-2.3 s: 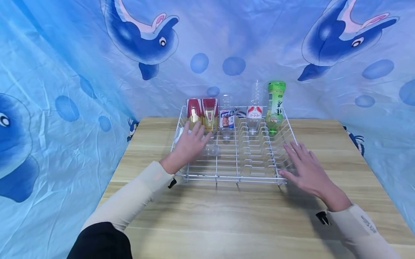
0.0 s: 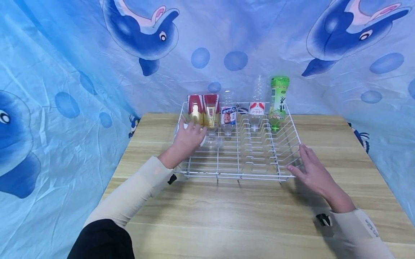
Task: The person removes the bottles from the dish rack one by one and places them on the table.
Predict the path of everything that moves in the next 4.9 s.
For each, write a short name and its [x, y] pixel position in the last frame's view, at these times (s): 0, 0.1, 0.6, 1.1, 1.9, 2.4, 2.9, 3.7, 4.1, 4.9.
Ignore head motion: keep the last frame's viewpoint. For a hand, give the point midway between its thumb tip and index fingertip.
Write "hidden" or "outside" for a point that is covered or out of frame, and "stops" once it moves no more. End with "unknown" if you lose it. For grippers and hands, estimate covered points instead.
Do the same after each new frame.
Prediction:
clear bottle with wide white, red and yellow label: [199, 138] [199, 138] [201, 136] [205, 134] [206, 133] [207, 134] [208, 134] [209, 137] [209, 139] [212, 141]
left hand: [198, 138] [198, 138] [200, 137] [203, 136] [206, 133] [207, 134] [209, 134] [210, 136] stops

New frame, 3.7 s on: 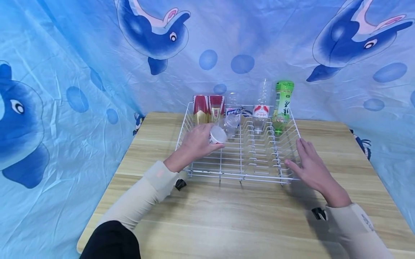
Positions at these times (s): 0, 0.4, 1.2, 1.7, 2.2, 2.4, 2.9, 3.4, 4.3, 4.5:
clear bottle with wide white, red and yellow label: [217, 136] [217, 137] [220, 139] [224, 139] [228, 141] [230, 142] [234, 144] [236, 146] stops
left hand: [215, 136] [216, 137] [219, 136] [222, 138] [226, 141] [228, 142] [231, 146] [233, 148] stops
right hand: [291, 150] [285, 149] [275, 144] [266, 144] [257, 144] [252, 144] [239, 147] [235, 148] stops

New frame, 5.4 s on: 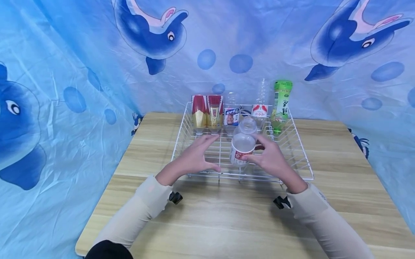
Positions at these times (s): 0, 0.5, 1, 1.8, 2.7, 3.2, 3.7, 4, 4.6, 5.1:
clear bottle with wide white, red and yellow label: [243, 145] [250, 143] [264, 141] [288, 135] [304, 134] [313, 132] [317, 131] [321, 131] stops
left hand: [218, 152] [203, 152] [191, 152] [183, 153] stops
right hand: [240, 146] [247, 144] [261, 140] [286, 136] [305, 133] [314, 131] [318, 130] [321, 129] [324, 126] [321, 131]

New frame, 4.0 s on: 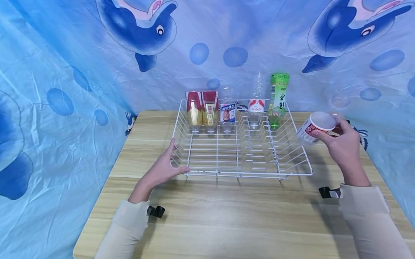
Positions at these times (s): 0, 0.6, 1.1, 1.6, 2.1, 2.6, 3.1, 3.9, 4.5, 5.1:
clear bottle with wide white, red and yellow label: [320, 125] [320, 123] [318, 126] [314, 131] [311, 132] [309, 134] [309, 135] [309, 134] [314, 141] [314, 141]
right hand: [320, 123] [323, 121] [320, 125] [317, 130] [314, 134] [311, 137] [311, 136] [312, 136] [316, 140] [315, 153]

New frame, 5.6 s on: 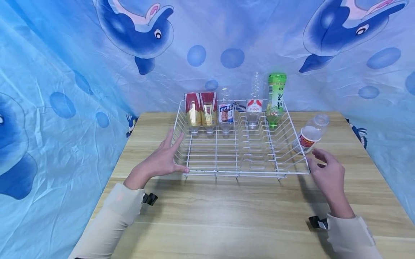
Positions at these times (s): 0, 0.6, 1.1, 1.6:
right hand: [311, 153] [302, 129] [285, 102] [263, 95]

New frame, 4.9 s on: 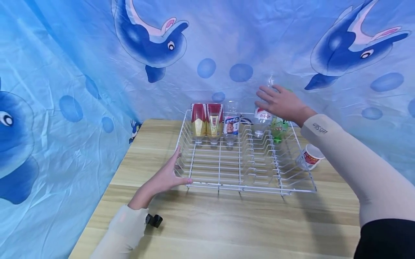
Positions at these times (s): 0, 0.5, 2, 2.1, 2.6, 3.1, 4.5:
clear water bottle with narrow red and white label: [265, 109] [264, 113] [261, 126] [261, 126] [259, 131] [259, 131] [256, 128]
left hand: [181, 163] [181, 163] [183, 163] [184, 163] [184, 162] [185, 162] [199, 151]
right hand: [265, 104] [265, 108] [263, 119] [263, 119] [261, 124] [259, 130] [254, 132]

